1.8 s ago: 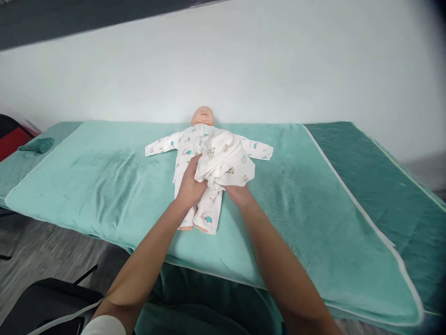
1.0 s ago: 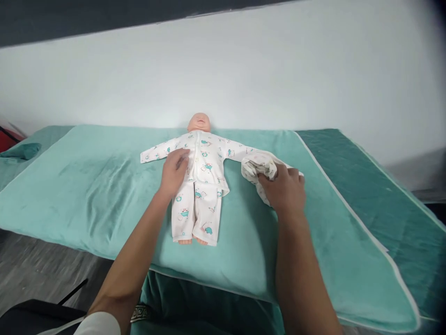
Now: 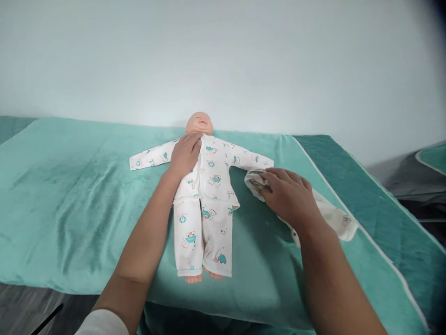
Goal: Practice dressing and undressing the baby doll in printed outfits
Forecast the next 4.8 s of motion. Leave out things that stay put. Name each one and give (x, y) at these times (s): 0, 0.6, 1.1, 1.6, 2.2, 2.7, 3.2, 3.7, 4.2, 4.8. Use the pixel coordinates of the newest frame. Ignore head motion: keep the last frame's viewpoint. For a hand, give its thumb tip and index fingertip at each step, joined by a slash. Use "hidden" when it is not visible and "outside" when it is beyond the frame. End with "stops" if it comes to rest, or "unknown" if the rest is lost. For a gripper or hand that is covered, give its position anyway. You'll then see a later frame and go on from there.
cream printed baby garment: (315, 205) (302, 204) stops
left hand: (201, 140)/(207, 136) (199, 143)/(205, 136) (199, 143)/(205, 136) (200, 142)/(205, 136) (200, 142)/(205, 136) (200, 142)/(205, 135) (200, 141)/(205, 137) (201, 141)/(206, 139) (202, 143)/(207, 140) (202, 154)/(205, 153)
right hand: (265, 185)/(258, 177) (208, 137)/(206, 136) (210, 135)/(210, 135) (208, 134)/(209, 133) (206, 141)/(205, 132) (206, 140)/(206, 133) (204, 138)/(206, 133) (206, 135)/(207, 132) (206, 136)/(206, 134) (212, 142)/(214, 148)

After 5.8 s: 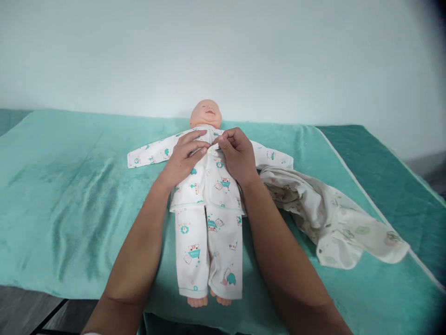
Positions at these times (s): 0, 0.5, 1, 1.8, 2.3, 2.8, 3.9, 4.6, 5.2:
white baby shirt with teal print: (208, 174) (208, 173) (209, 174) (240, 170) (239, 179) (240, 168) (243, 178) (243, 154) (246, 155)
left hand: (208, 149)/(212, 150) (211, 151)/(210, 149) (207, 173)/(207, 173) (154, 155)/(151, 151) (177, 145)/(182, 135) (162, 147)/(176, 132) (168, 154)/(171, 138) (169, 154)/(168, 139) (169, 156)/(163, 140)
right hand: (218, 135)/(221, 143) (227, 131)/(227, 139) (219, 137)/(220, 147) (243, 146)/(245, 149) (232, 142)/(220, 133) (245, 142)/(234, 131) (242, 149)/(231, 139) (174, 150)/(171, 141) (172, 154)/(171, 151)

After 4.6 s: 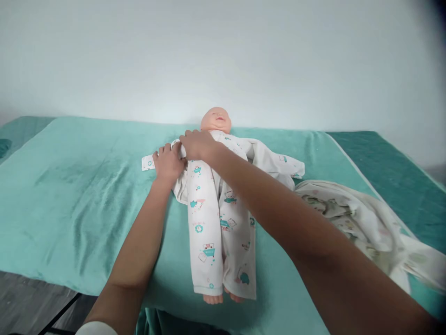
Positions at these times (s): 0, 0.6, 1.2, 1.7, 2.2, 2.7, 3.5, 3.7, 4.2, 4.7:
white baby shirt with teal print: (254, 158) (257, 160) (187, 178) (187, 180) (184, 178) (267, 182) (267, 179) (267, 178) (256, 178) (252, 178)
baby doll: (217, 181) (217, 182) (233, 180) (224, 182) (221, 178) (221, 178) (222, 180) (219, 180) (204, 173) (202, 175)
left hand: (182, 157)/(180, 143) (181, 159)/(176, 144) (168, 161)/(167, 146) (174, 158)/(172, 144) (170, 157)/(168, 148) (176, 157)/(182, 141) (250, 157)/(249, 155) (250, 153)/(250, 151) (231, 139)/(236, 135) (224, 140)/(231, 135)
right hand: (187, 154)/(183, 146) (185, 158)/(183, 155) (206, 144)/(199, 143) (191, 146)/(185, 148) (250, 150)/(248, 139) (264, 155)/(264, 146) (263, 151)/(264, 148) (268, 151)/(266, 149) (273, 153)/(270, 149) (271, 154)/(273, 148)

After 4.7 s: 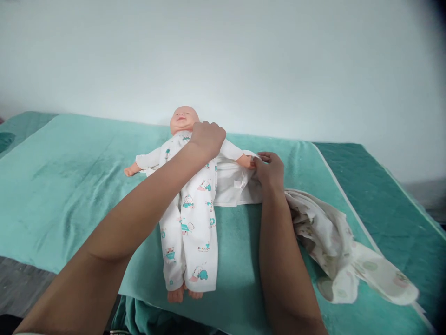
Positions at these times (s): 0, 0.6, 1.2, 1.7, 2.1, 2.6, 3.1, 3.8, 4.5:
white baby shirt with teal print: (230, 182) (238, 189) stops
white baby pants with teal print: (190, 216) (190, 216) (186, 210) (187, 218) (188, 223) (189, 232) (189, 235) (190, 227) (190, 232)
baby doll: (187, 177) (194, 183) stops
left hand: (207, 146)/(215, 141) (224, 159)/(226, 153) (185, 150)/(188, 144) (196, 155)/(194, 157) (196, 163)/(192, 163) (180, 181)/(173, 181) (178, 199)/(170, 193) (172, 190)/(168, 189) (169, 208)/(163, 204)
right hand: (254, 161)/(256, 155) (259, 151)/(262, 146) (210, 160)/(210, 147) (197, 172)/(204, 152) (200, 171)/(216, 175) (209, 180)/(221, 185) (204, 207)/(220, 189) (211, 197)/(216, 194) (211, 208)/(219, 209)

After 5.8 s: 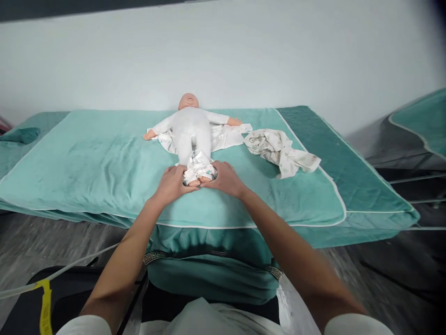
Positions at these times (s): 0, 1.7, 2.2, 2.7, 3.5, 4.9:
white baby shirt with teal print: (222, 136) (222, 136) (222, 136) (222, 136) (222, 136) (185, 138)
white baby pants with teal print: (199, 168) (168, 144) (162, 166) (160, 164) (160, 164) (183, 159)
baby doll: (192, 133) (192, 133) (192, 133) (192, 136) (119, 129) (118, 131)
left hand: (198, 188)/(187, 172) (136, 65)/(135, 58) (156, 149)/(153, 141) (188, 130)/(191, 134) (112, 128)/(119, 136) (178, 145)/(167, 126)
right hand: (199, 184)/(209, 171) (141, 79)/(160, 102) (166, 133)/(166, 118) (192, 107)/(202, 105) unknown

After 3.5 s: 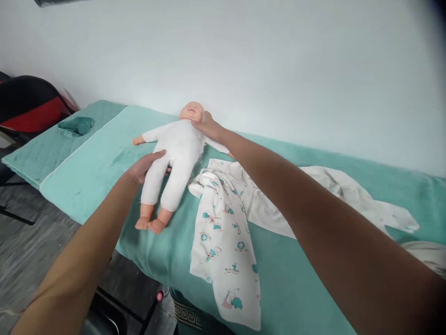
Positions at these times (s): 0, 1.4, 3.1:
white baby shirt with teal print: (279, 203) (351, 282) outside
white baby pants with teal print: (223, 244) outside outside
left hand: (168, 149)/(171, 157) (357, 333)/(328, 256) outside

